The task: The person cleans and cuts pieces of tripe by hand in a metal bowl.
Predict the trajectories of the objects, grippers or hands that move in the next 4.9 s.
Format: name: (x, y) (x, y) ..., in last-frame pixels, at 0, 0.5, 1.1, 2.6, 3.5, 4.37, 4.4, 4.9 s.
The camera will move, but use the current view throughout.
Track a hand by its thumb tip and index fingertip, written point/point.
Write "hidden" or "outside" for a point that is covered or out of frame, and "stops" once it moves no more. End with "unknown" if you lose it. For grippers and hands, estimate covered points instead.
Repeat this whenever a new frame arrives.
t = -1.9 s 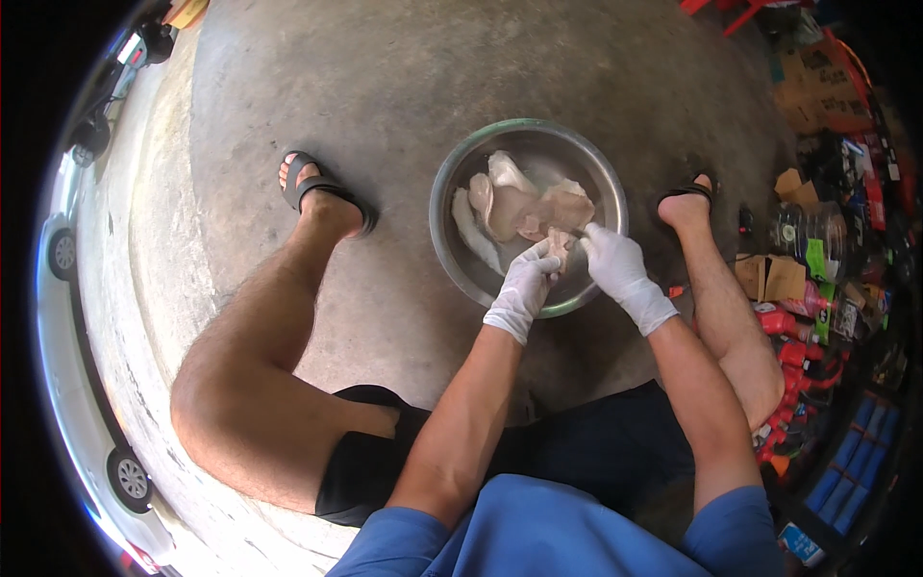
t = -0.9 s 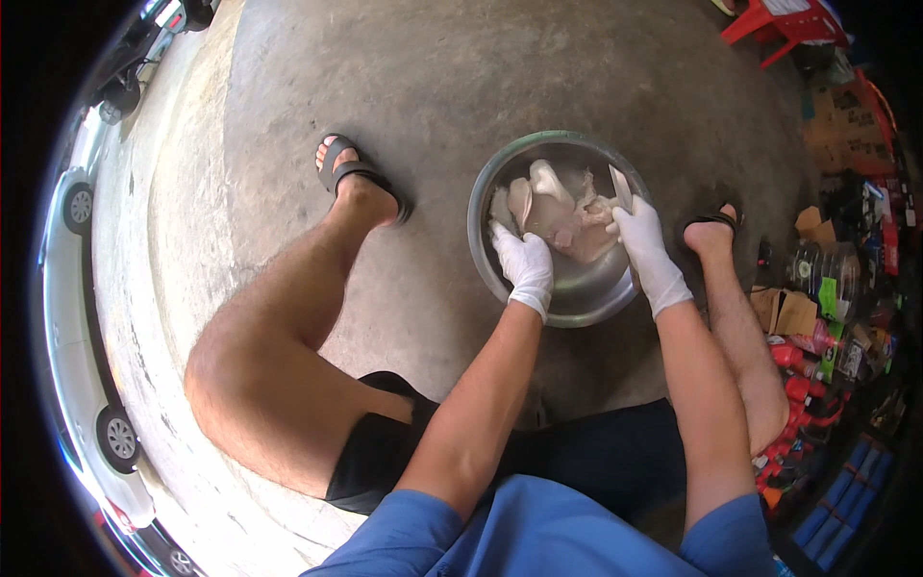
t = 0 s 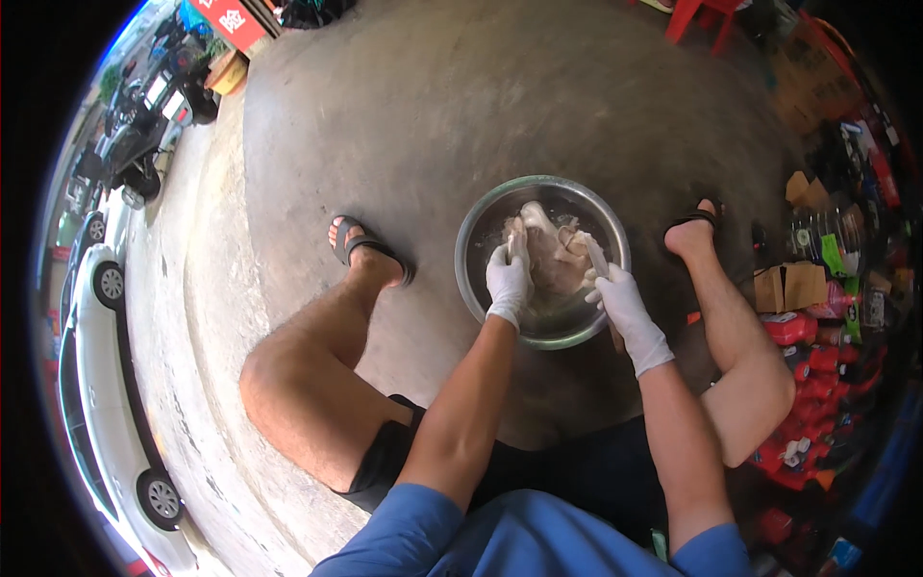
small knife: (598, 261) (571, 266) (542, 277) (560, 279) hidden (567, 267) stops
long whitish tripe piece: (515, 242) (548, 283) (548, 299) (558, 301) stops
left hand: (515, 249)/(512, 244) (546, 276)/(550, 269) (538, 284)/(545, 281) (553, 293)/(558, 280) (550, 292)/(548, 283) (549, 291)/(549, 275) stops
right hand: (598, 281)/(589, 276) (575, 277)/(578, 275) (552, 281)/(560, 283) (566, 285)/(572, 283) (560, 285)/(569, 285) (569, 283)/(576, 283) stops

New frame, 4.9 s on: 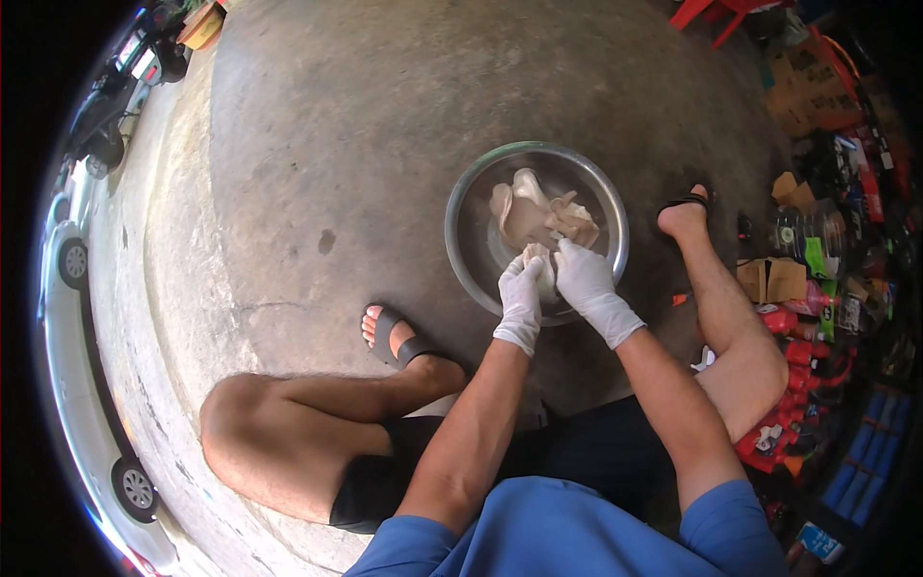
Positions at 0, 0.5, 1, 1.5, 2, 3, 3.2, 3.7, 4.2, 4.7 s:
small knife: (557, 238) (540, 248) (550, 242) (556, 237) (548, 256) (545, 255) (542, 257) (558, 235) (557, 233) (548, 236)
long whitish tripe piece: (542, 270) (535, 266) (536, 263) (545, 265) (547, 278) (545, 276) (542, 276) (551, 263) (527, 258) (522, 256)
left hand: (539, 263)/(540, 249) (534, 262)/(534, 247) (534, 262)/(533, 247) (542, 263)/(546, 252) (536, 261)/(546, 250) (533, 257)/(543, 251) (533, 257)/(542, 251) (547, 259)/(553, 251) (525, 250)/(522, 252) (528, 250)/(521, 255)
right hand: (558, 255)/(564, 252) (550, 261)/(554, 258) (553, 258)/(560, 257) (568, 253)/(573, 253) (557, 263)/(563, 262) (559, 261)/(565, 260) (557, 264)/(561, 262) (570, 249)/(575, 249) (574, 246)/(566, 232) (559, 249)/(560, 243)

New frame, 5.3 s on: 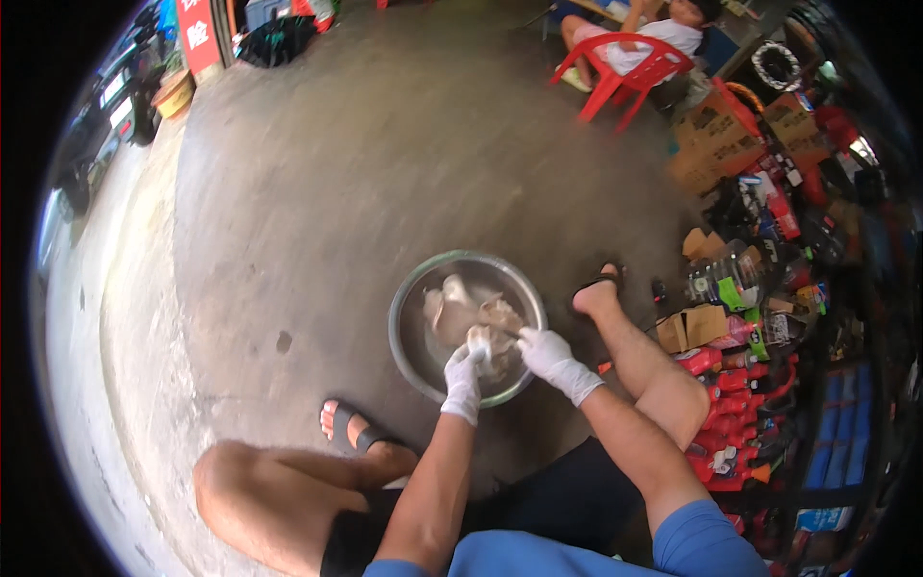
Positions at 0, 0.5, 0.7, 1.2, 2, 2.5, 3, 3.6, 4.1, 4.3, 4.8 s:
small knife: (512, 335) (518, 321) (517, 321) (502, 335) (509, 331) (514, 327) (508, 332) (506, 337) (495, 345) (501, 338) (493, 345)
left hand: (482, 351)/(477, 340) (485, 341)/(489, 318) (484, 340)/(489, 317) (484, 342)/(490, 323) (484, 346)/(491, 331) (481, 341)/(487, 331) (487, 342)/(494, 335) (490, 353)/(494, 336) (491, 357)/(495, 343) stops

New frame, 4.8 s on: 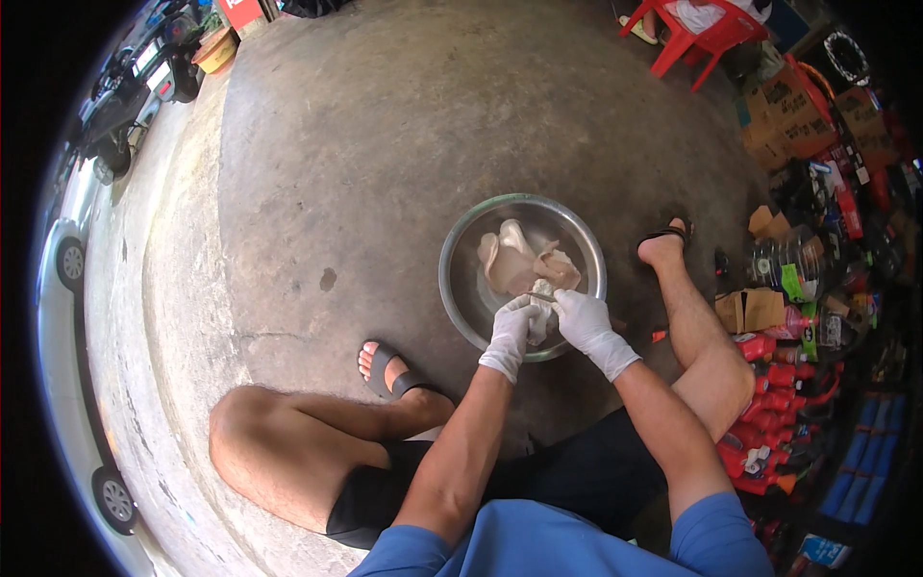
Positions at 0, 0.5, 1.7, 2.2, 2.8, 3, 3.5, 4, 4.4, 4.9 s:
small knife: (544, 297) (540, 300) (537, 301) (557, 283) (546, 290) (540, 296) (554, 302) stops

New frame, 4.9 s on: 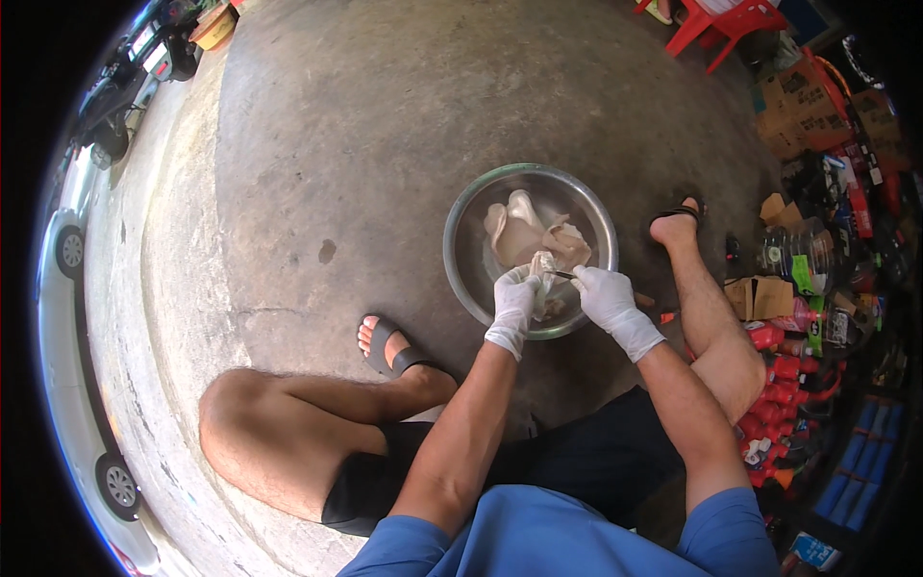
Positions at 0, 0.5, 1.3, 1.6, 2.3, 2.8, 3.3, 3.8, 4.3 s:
small knife: (564, 274) (564, 274) (552, 267) (544, 270) (543, 271) (550, 267) (545, 272) (550, 267) (560, 263)
right hand: (575, 282)/(580, 281) (575, 283)/(581, 281) (563, 274)/(568, 274) (555, 277)/(560, 276) (558, 279)/(560, 276) (560, 276)/(566, 275) (556, 278)/(560, 275) (560, 277)/(564, 271) (565, 272)/(569, 269)

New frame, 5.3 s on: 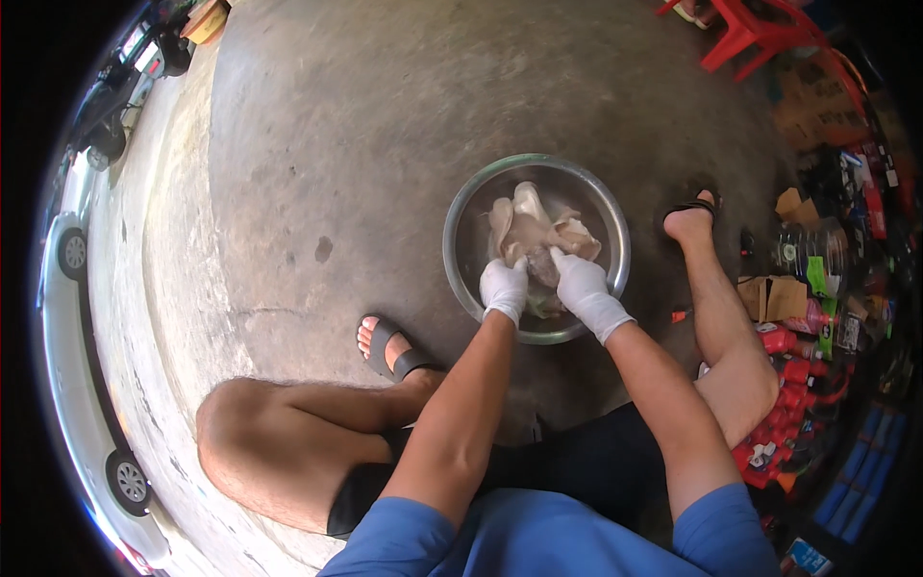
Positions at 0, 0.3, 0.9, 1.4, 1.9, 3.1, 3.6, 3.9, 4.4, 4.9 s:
small knife: (558, 252) (557, 249) (543, 256) (574, 226) (542, 273) (550, 277) (554, 271) (556, 270) (556, 267) (573, 252)
long whitish tripe piece: (525, 267) (525, 267) (536, 273) (550, 267) (545, 274) (542, 263) stops
left hand: (513, 266)/(507, 266) (529, 273)/(531, 262) (539, 282)/(543, 264) (546, 285)/(550, 273) (547, 285)/(549, 279) (535, 279)/(532, 263) (536, 281)/(532, 265) (535, 281)/(533, 263) (544, 279)/(544, 258) (546, 282)/(546, 260)
right hand: (565, 267)/(558, 255) (567, 259)/(571, 257) (555, 264)/(561, 263) (562, 242)/(560, 231) (557, 281)/(562, 279) (565, 288)/(569, 283) (570, 280)/(571, 276) (573, 278)/(575, 273) (571, 277)/(574, 273) (584, 263)/(588, 260)

